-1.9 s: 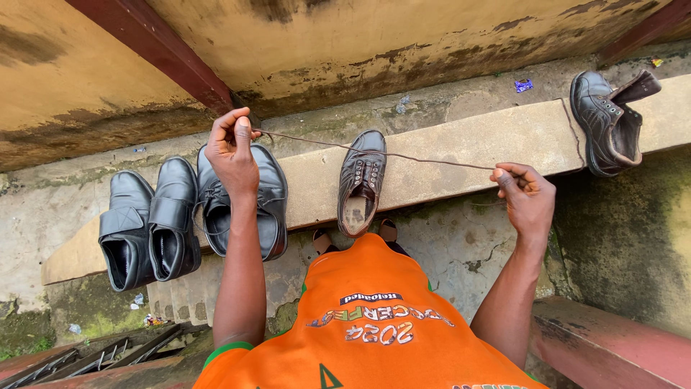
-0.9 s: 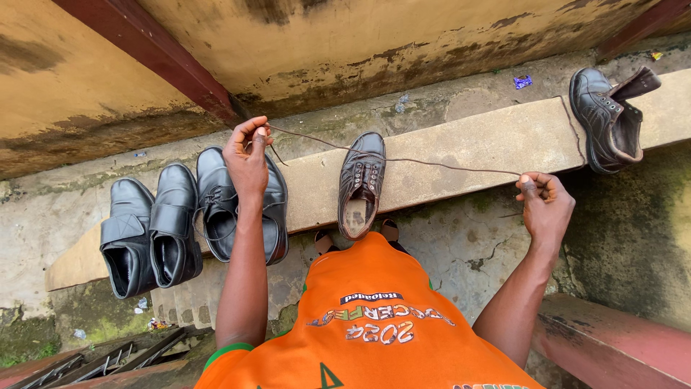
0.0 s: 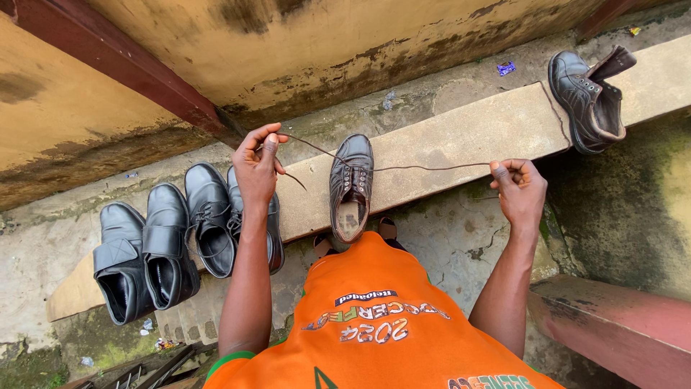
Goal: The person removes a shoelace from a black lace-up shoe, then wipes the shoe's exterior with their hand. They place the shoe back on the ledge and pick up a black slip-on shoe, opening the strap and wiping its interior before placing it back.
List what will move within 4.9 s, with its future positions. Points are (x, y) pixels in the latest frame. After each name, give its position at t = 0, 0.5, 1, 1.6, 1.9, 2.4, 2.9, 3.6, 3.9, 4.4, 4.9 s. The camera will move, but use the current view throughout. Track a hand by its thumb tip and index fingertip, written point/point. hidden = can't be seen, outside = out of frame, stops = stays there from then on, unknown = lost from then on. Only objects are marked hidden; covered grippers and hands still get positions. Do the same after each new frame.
dark leather lace-up shoe: (351, 187) (351, 187) (351, 187) (351, 187) (351, 187) (351, 187) (354, 184) (415, 164) (421, 170) (425, 169) (423, 130)
brown shoelace: (377, 170) (382, 170) (391, 166) (336, 183) (295, 203) (301, 196) stops
left hand: (273, 136)/(277, 126) (341, 150)/(345, 133) (338, 148)/(342, 132) (320, 217)/(323, 195) (273, 199)/(275, 191) (303, 210)/(281, 188) (325, 247)/(319, 216) (351, 227)/(335, 194) (416, 201)/(385, 156) (411, 194)/(391, 153) (397, 145)/(390, 109)
right hand: (492, 164)/(498, 166) (455, 171)/(451, 160) (451, 205)/(449, 197) (323, 205)/(317, 196) (326, 187)/(320, 178) (349, 207)/(373, 179) (374, 204)/(379, 169) (432, 187)/(444, 155) (441, 194)/(447, 161) (443, 188)/(450, 156) (441, 149)/(434, 135)

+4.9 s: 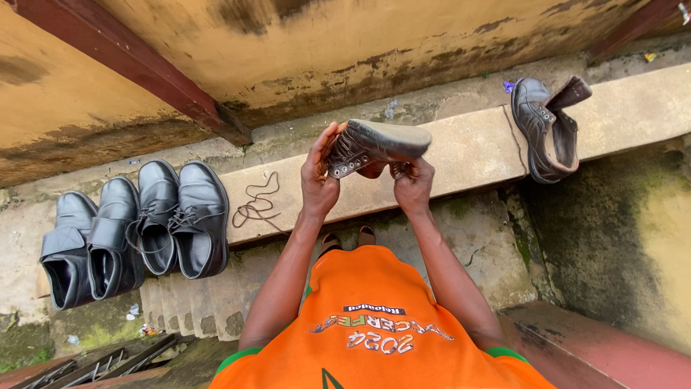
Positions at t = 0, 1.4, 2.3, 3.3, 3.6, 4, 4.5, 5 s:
dark leather lace-up shoe: (376, 147) (367, 115) (428, 77) (384, 90) (354, 100) (361, 91) (365, 50) (369, 53)
left hand: (345, 160)/(336, 124) (349, 169)/(340, 141) (406, 120)/(413, 107) (360, 123)/(383, 99) (308, 123)/(353, 107) (317, 139)/(373, 103) (291, 93)/(362, 50) (319, 98)/(369, 59)
right hand: (400, 166)/(392, 152) (377, 152)/(378, 142) (401, 122)/(409, 103) (366, 131)/(378, 105) (431, 106)/(426, 91) (371, 158)/(365, 117) (374, 186)/(354, 154) (415, 117)/(405, 82)

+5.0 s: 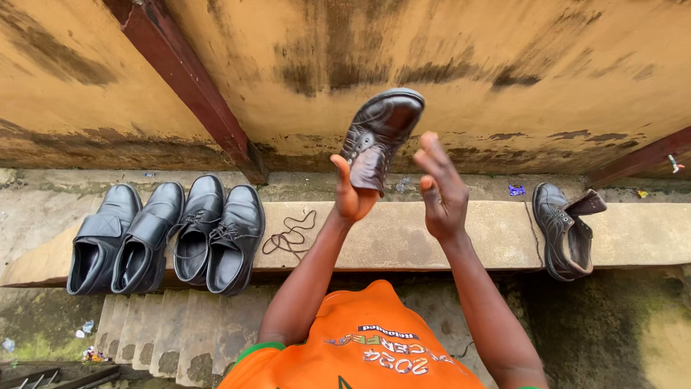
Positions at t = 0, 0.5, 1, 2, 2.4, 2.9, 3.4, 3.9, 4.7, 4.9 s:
dark leather lace-up shoe: (380, 136) (386, 149) (369, 154) (377, 159) (378, 160) (402, 182) (372, 152) (340, 124) (348, 139) (364, 123)
left hand: (331, 160)/(381, 139) (347, 182)/(388, 174) (402, 209)/(390, 169) (407, 234)/(412, 186) (404, 237)/(409, 210) (388, 233)/(398, 210) (358, 160)/(377, 152) (328, 134)/(347, 125) (350, 145)/(362, 136) (361, 153)/(368, 143)
right hand: (406, 195)/(404, 166) (366, 230)/(371, 189) (438, 182)/(440, 150) (362, 225)/(348, 199) (377, 190)/(360, 183) (437, 132)/(433, 124) (362, 180)/(364, 141) (341, 224)/(346, 200) (391, 200)/(383, 179) (400, 174)/(397, 154)

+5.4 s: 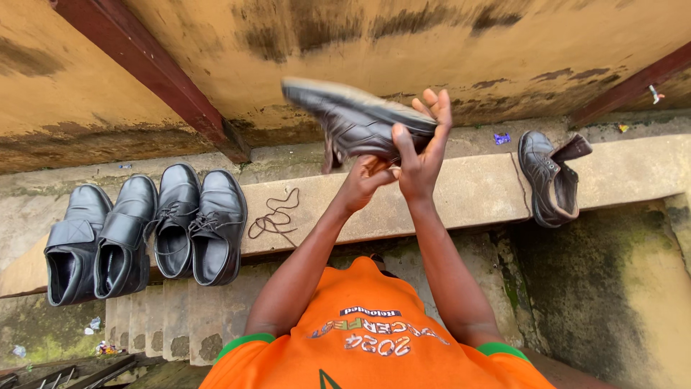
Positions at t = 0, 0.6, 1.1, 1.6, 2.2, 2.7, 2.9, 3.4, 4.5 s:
dark leather lace-up shoe: (362, 121) (376, 136) (383, 150) (392, 170) (392, 152) (399, 155) (400, 156) (421, 185) (488, 187)
left hand: (395, 171)/(401, 152) (339, 131)/(372, 125) (381, 177)/(386, 157) (372, 172)/(376, 172) (355, 164)/(357, 159) (325, 196)/(323, 184) (349, 200)/(353, 192) (391, 206)/(391, 187) (492, 219)/(460, 191)
right hand: (401, 131)/(440, 96) (382, 170)/(396, 126) (423, 147)/(393, 145) (387, 192)/(390, 169) (394, 195)/(425, 137) (402, 192)/(425, 143) (400, 190)/(425, 141) (439, 193)/(424, 183) (516, 226)/(518, 217)

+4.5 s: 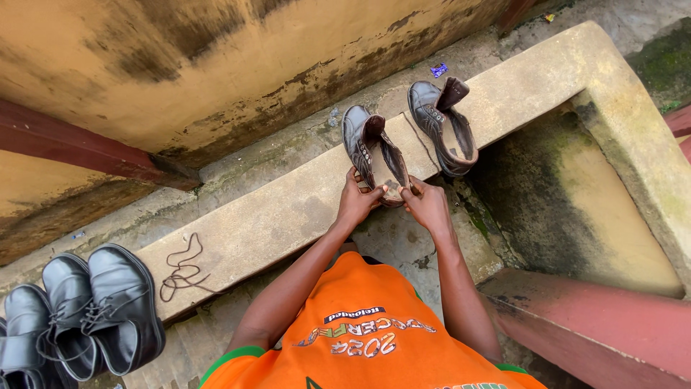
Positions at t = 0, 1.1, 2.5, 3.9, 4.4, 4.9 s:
brown shoelace: (185, 269) (185, 269) (163, 274) (332, 171) (340, 144) (337, 153)
left hand: (384, 188)/(352, 168) (355, 196)/(336, 180) (185, 267)/(186, 263) (240, 150)/(251, 158) (271, 66)/(273, 73) (290, 71)/(292, 78)
right hand: (402, 189)/(407, 177) (412, 179)/(415, 169) (216, 264)/(215, 260) (423, 210)/(425, 203) (396, 212)/(397, 210) (366, 214)/(369, 218)

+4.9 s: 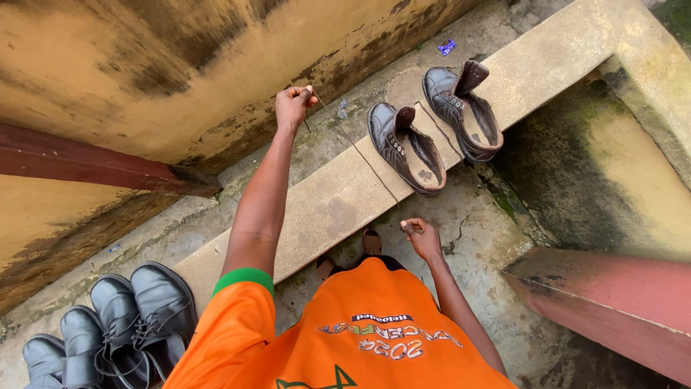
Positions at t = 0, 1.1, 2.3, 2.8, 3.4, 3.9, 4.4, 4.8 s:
dark leather lace-up shoe: (462, 113) (462, 113) (462, 113) (462, 113) (468, 113) (473, 107) (526, 66) (574, 28)
brown shoelace: (365, 161) (387, 163) stops
left hand: (309, 86)/(311, 93) (348, 171)/(350, 161) (462, 214)/(466, 208) (480, 192)/(480, 180) (489, 139)/(457, 115) (488, 111)/(454, 106) (549, 85)/(511, 65) (603, 45)/(560, 26)
right hand: (403, 222)/(406, 225) (408, 215)/(409, 213) (498, 213)/(492, 207) (529, 192)/(520, 185) (503, 134)/(519, 116) (521, 124)/(517, 112) (587, 76)/(585, 62) (634, 35)/(632, 21)

